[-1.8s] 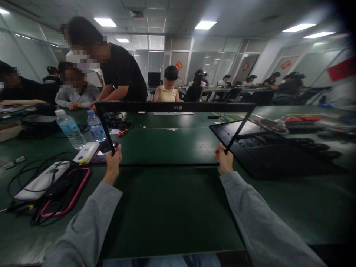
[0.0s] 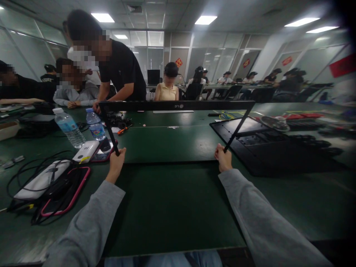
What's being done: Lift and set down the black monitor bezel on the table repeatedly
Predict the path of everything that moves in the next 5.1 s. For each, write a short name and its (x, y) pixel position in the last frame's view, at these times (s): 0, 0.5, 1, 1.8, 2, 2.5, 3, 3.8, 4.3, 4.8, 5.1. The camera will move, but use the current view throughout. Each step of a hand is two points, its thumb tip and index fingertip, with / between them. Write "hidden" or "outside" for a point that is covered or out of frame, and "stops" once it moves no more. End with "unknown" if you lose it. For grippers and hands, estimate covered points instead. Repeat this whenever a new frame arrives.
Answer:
black monitor bezel frame: (174, 134) (177, 135) (178, 135) (177, 135) (176, 135) (175, 133) (169, 145) (171, 146) (174, 145) stops
right hand: (217, 142)/(219, 151) (220, 142)/(220, 151) (221, 142)/(220, 150) (217, 143)/(217, 151) (218, 143)/(218, 151) (217, 143)/(217, 150) (209, 151)/(213, 149) (213, 153)/(214, 148) (214, 152)/(217, 150) unknown

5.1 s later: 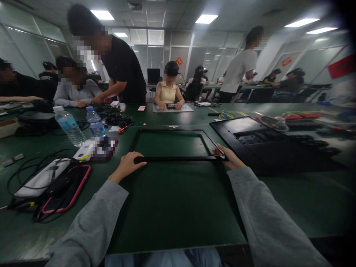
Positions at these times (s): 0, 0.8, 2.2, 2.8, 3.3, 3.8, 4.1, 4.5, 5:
black monitor bezel frame: (176, 143) (176, 141) (170, 123) (166, 119) (172, 119) (173, 134) (172, 135) (170, 137) (169, 141)
black monitor back cover: (265, 144) (265, 144) (268, 145) (232, 142) (175, 142) (170, 137) stops
left hand: (145, 162)/(143, 157) (145, 160)/(142, 157) (140, 152)/(138, 151) (138, 150)/(136, 148) (139, 150)/(135, 147) (145, 155)/(141, 152) (144, 156)/(140, 153) (143, 158)/(140, 155) (147, 162)/(141, 161)
right hand: (216, 144)/(216, 148) (226, 141)/(218, 144) (263, 166)/(297, 170) (242, 163)/(261, 156) (213, 156)/(212, 144) (229, 136)/(216, 139) (214, 145)/(214, 143) (213, 148)/(212, 145) (213, 150)/(211, 146)

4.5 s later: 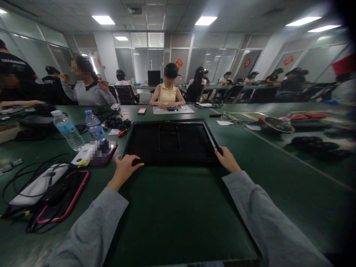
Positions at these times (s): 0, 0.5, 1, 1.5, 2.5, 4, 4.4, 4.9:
black monitor bezel frame: (170, 141) (169, 144) (168, 147) (167, 149) (166, 148) (167, 149) stops
left hand: (142, 163)/(139, 160) (146, 168)/(141, 166) (134, 156)/(126, 147) (125, 156)/(121, 151) (124, 153)/(121, 148) (125, 155)/(121, 154) (124, 154)/(122, 159) (124, 155)/(121, 158)

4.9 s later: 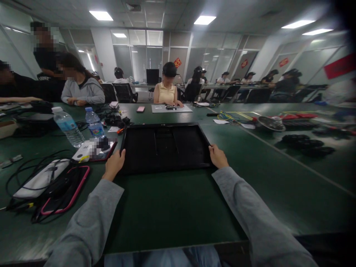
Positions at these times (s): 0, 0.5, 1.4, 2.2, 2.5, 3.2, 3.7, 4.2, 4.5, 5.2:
left hand: (124, 150)/(121, 154) (124, 151)/(120, 154) (124, 151)/(120, 154) (124, 151)/(121, 155) (123, 149)/(117, 145) (144, 156)/(141, 147) (143, 157)/(142, 148) (143, 156)/(141, 143) (143, 156)/(139, 141) (143, 157)/(142, 149)
right hand: (210, 147)/(209, 147) (210, 148)/(210, 147) (209, 148)/(210, 147) (209, 148)/(210, 147) (212, 147)/(215, 142) (188, 152)/(194, 138) (188, 152)/(194, 138) (188, 152)/(188, 144) (188, 152)/(194, 138) (188, 152)/(188, 147)

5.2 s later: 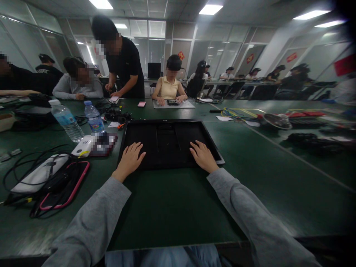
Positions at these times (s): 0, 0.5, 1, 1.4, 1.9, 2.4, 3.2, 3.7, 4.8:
left hand: (144, 153)/(143, 145) (144, 153)/(141, 139) (144, 153)/(140, 139) (144, 153)/(140, 138) (143, 153)/(141, 138) (146, 153)/(144, 141) (152, 158)/(148, 145) (152, 158)/(150, 148) (151, 158)/(152, 151)
right hand: (191, 149)/(190, 143) (191, 149)/(196, 136) (191, 149)/(196, 136) (191, 149)/(190, 143) (192, 149)/(191, 142) (192, 149)/(191, 142) (178, 154)/(181, 139) (177, 156)/(181, 140) (177, 156)/(176, 148)

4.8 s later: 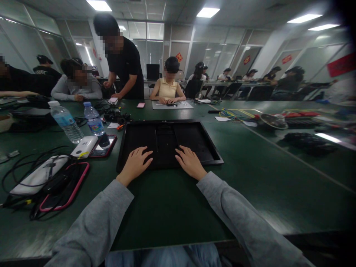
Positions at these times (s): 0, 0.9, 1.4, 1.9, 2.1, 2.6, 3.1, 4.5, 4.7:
left hand: (151, 159)/(152, 152) (151, 158)/(152, 151) (151, 159)/(151, 150) (159, 163)/(159, 149) (159, 164)/(160, 151) (160, 165)/(162, 153) (162, 165)/(165, 156) stops
right hand: (177, 156)/(175, 148) (177, 156)/(176, 148) (177, 156)/(176, 149) (177, 156)/(178, 140) (173, 160)/(176, 142) (173, 161)/(171, 145) (171, 163)/(169, 146) (171, 163)/(167, 152) (172, 162)/(168, 150)

